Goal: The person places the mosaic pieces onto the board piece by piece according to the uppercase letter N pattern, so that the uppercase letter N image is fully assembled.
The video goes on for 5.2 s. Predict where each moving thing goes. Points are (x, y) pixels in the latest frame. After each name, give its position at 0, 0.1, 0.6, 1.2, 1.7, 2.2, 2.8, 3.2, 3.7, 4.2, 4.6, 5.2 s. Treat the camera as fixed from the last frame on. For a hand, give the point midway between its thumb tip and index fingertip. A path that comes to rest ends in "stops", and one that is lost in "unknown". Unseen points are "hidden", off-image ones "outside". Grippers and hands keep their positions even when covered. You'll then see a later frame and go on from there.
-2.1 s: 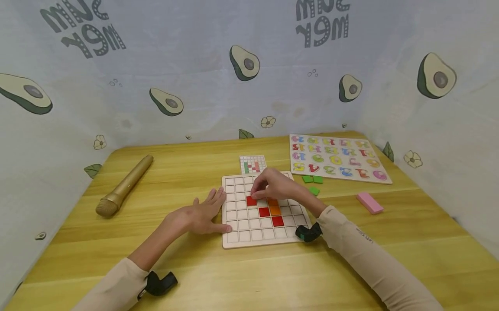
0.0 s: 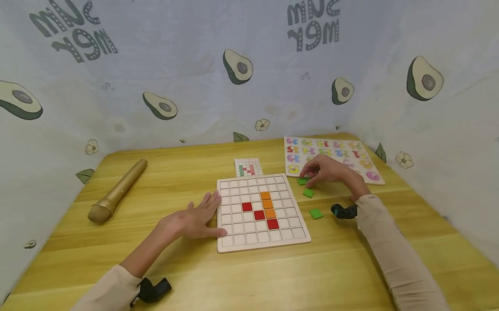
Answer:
green square mosaic tile: (302, 181) (302, 181) (302, 183) (302, 183) (298, 182) (269, 183) (243, 192) (237, 196) stops
right hand: (312, 183) (312, 183) (311, 184) (313, 184) (306, 180) (279, 181) (253, 189) (247, 193) (246, 196) (245, 198) (246, 200) (256, 186)

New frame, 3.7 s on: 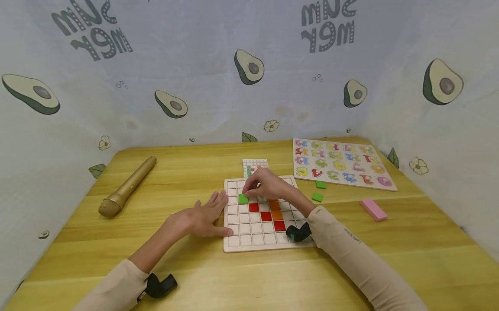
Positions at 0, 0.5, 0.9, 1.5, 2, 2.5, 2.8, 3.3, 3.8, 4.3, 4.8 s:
green square mosaic tile: (320, 184) (320, 184) (320, 184) (320, 184) (320, 184) (320, 184) (320, 184) (320, 185) (315, 186) (313, 186) (299, 182)
right hand: (253, 197) (253, 199) (254, 200) (264, 187) (309, 183) (329, 187) (331, 186) (332, 186) (328, 189) (326, 185) (311, 181)

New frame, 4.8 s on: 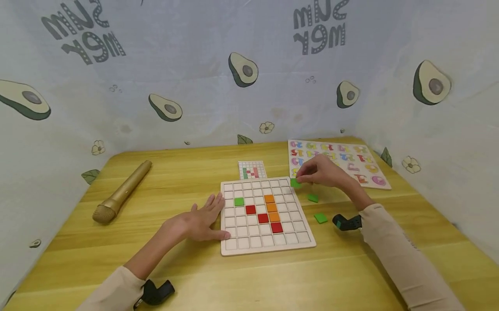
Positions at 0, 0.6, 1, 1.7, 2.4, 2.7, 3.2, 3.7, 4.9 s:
green square mosaic tile: (295, 183) (269, 192) (255, 199) (243, 209) (239, 210) stops
right hand: (307, 182) (281, 191) (265, 197) (253, 206) (250, 208) (250, 211) (252, 207) (295, 196) (321, 196)

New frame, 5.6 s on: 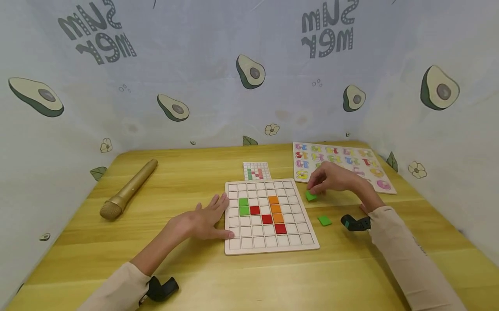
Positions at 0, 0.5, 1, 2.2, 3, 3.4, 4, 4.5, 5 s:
green square mosaic tile: (311, 195) (295, 195) (277, 203) (253, 217) (246, 219) stops
right hand: (319, 193) (305, 192) (287, 199) (261, 214) (257, 217) (256, 220) (254, 221) (254, 223) (257, 217)

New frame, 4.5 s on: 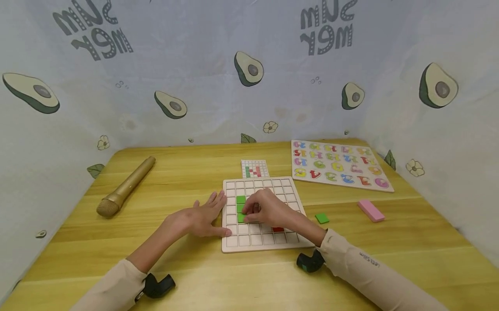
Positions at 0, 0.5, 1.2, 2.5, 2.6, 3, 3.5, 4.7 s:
green square mosaic tile: (321, 219) (321, 219) (321, 219) (320, 216) (320, 216) (320, 215) (321, 214) (279, 211)
right hand: (252, 221) (255, 215) (312, 215) (328, 220) (328, 221) (328, 220) (329, 218) (288, 208)

